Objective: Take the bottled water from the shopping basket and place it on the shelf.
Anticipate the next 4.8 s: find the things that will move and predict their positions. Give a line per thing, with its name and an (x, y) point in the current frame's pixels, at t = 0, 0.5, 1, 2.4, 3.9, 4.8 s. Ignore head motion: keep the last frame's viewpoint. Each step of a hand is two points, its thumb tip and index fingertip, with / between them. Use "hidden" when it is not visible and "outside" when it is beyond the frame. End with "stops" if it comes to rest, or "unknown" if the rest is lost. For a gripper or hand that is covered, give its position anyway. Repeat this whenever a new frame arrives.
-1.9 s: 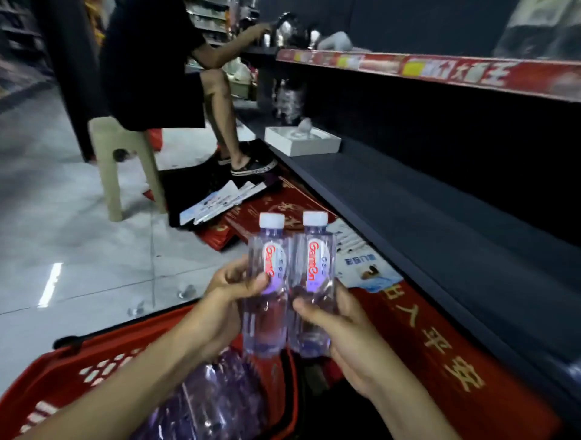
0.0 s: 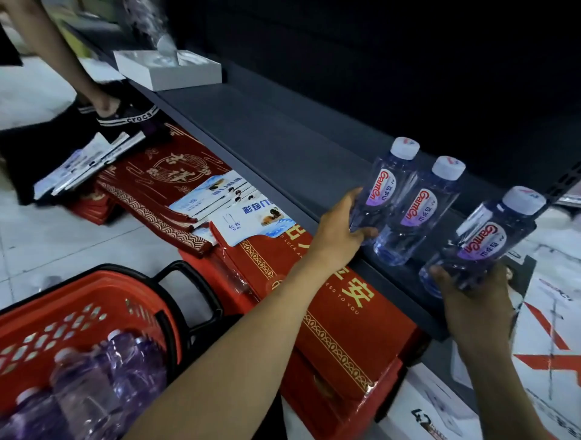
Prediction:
purple Ganten water bottle: (381, 192) (392, 194) hidden hidden (386, 207) (386, 207)
purple Ganten water bottle: (481, 243) (478, 241) hidden hidden hidden (463, 242)
clear bottle with cream floral label: (86, 395) (86, 395) (86, 395) (35, 421) hidden hidden
left hand: (376, 230)/(366, 192) (385, 233)/(373, 196) (22, 319)/(35, 288) outside unknown
right hand: (430, 269)/(469, 251) (421, 270)/(460, 247) (130, 296)/(134, 249) outside/(37, 427) unknown

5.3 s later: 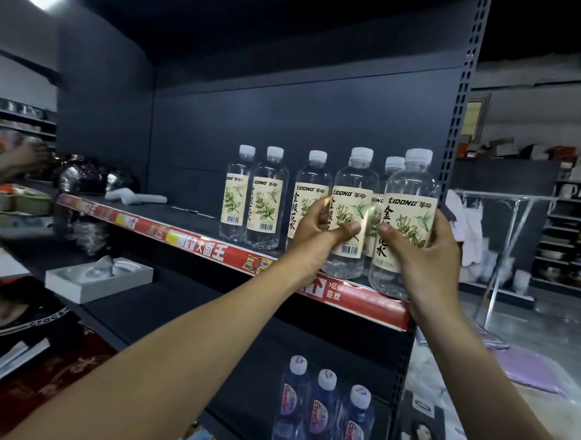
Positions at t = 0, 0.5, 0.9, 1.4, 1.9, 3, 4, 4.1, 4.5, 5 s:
clear bottle with cream floral label: (405, 227) (399, 224) (397, 224) (392, 227) stops
clear bottle with cream floral label: hidden hidden hidden hidden hidden hidden outside outside (228, 285) (303, 209)
left hand: (365, 228)/(336, 200) (363, 260)/(332, 215) (363, 258)/(334, 216) (232, 292)/(228, 242) outside unknown
right hand: (380, 226)/(410, 206) (371, 269)/(413, 229) (371, 267)/(412, 233) (281, 290)/(299, 249) outside outside outside outside/(46, 395) (228, 291)/(243, 262) (293, 227)/(328, 184)

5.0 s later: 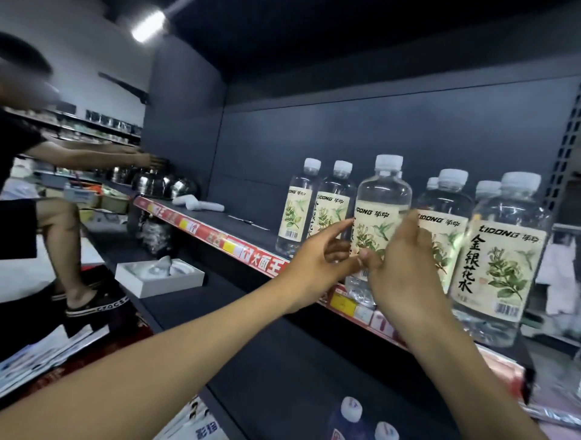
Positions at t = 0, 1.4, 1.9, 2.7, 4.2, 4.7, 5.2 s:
purple Ganten water bottle: outside outside outside outside outside outside (265, 418)
left hand: (370, 260)/(357, 218) (309, 301)/(318, 251) outside outside outside outside/(167, 421) outside/(273, 406)
right hand: (364, 251)/(408, 205) (344, 332)/(357, 275) outside outside outside outside outside/(299, 421)

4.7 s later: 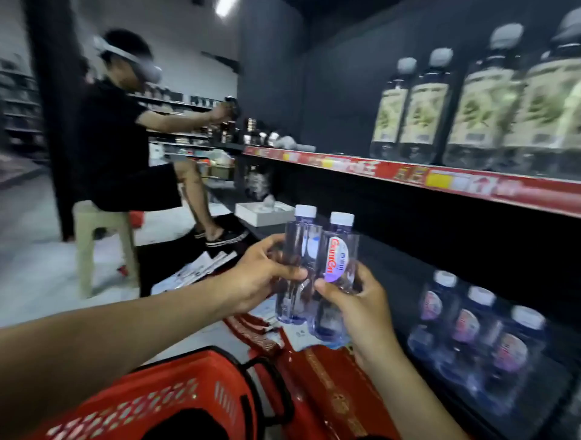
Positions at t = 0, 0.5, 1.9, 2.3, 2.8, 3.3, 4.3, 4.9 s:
purple Ganten water bottle: (299, 265) (368, 276) (379, 276) stops
purple Ganten water bottle: (334, 277) (394, 293) (404, 287) (404, 290) stops
purple Ganten water bottle: hidden hidden hidden hidden hidden outside outside (175, 355)
purple Ganten water bottle: hidden hidden hidden hidden hidden outside outside (210, 344)
left hand: (303, 285)/(302, 248) (376, 296)/(373, 274) (383, 310)/(375, 287) (385, 312)/(366, 292) (245, 341)/(248, 320) outside outside (172, 350)/(180, 350)
right hand: (313, 286)/(326, 264) (376, 298)/(395, 282) (389, 305)/(414, 298) (376, 314)/(414, 308) (280, 340)/(284, 326) outside outside (200, 370)/(205, 346)

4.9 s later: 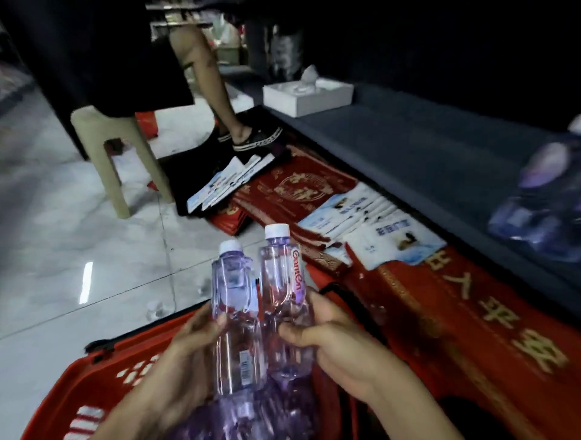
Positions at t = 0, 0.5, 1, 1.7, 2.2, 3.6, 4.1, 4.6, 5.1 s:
purple Ganten water bottle: (237, 319) outside outside outside outside hidden hidden hidden hidden
purple Ganten water bottle: (286, 304) outside outside outside outside hidden hidden hidden hidden
purple Ganten water bottle: hidden hidden hidden hidden hidden hidden (226, 400) (214, 411) (208, 373)
purple Ganten water bottle: hidden hidden hidden hidden hidden (248, 384) (257, 385) (249, 404) (247, 366)
left hand: (233, 326)/(240, 303) outside outside outside outside outside/(175, 422) (234, 430)/(238, 414) (234, 419)/(235, 409) (224, 383)/(225, 368)
right hand: (279, 340)/(274, 297) outside outside outside outside (211, 398)/(215, 386) (249, 411)/(269, 377) (255, 437)/(245, 421) (226, 390)/(233, 365)

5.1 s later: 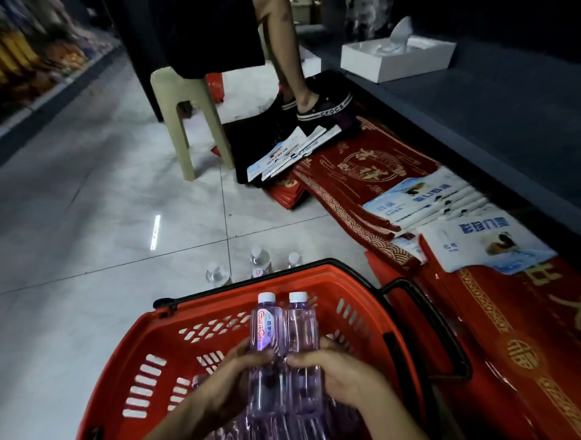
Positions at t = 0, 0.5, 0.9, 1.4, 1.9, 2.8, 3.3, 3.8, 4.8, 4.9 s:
purple Ganten water bottle: (267, 356) (347, 333) outside hidden hidden hidden hidden hidden hidden hidden
purple Ganten water bottle: (303, 354) (395, 337) outside hidden hidden hidden hidden hidden hidden hidden
left hand: (280, 367)/(280, 350) (338, 336)/(345, 306) outside outside outside outside outside outside (208, 425)/(209, 428) (208, 421)/(210, 424)
right hand: (281, 374)/(286, 346) (371, 346)/(365, 306) outside unknown

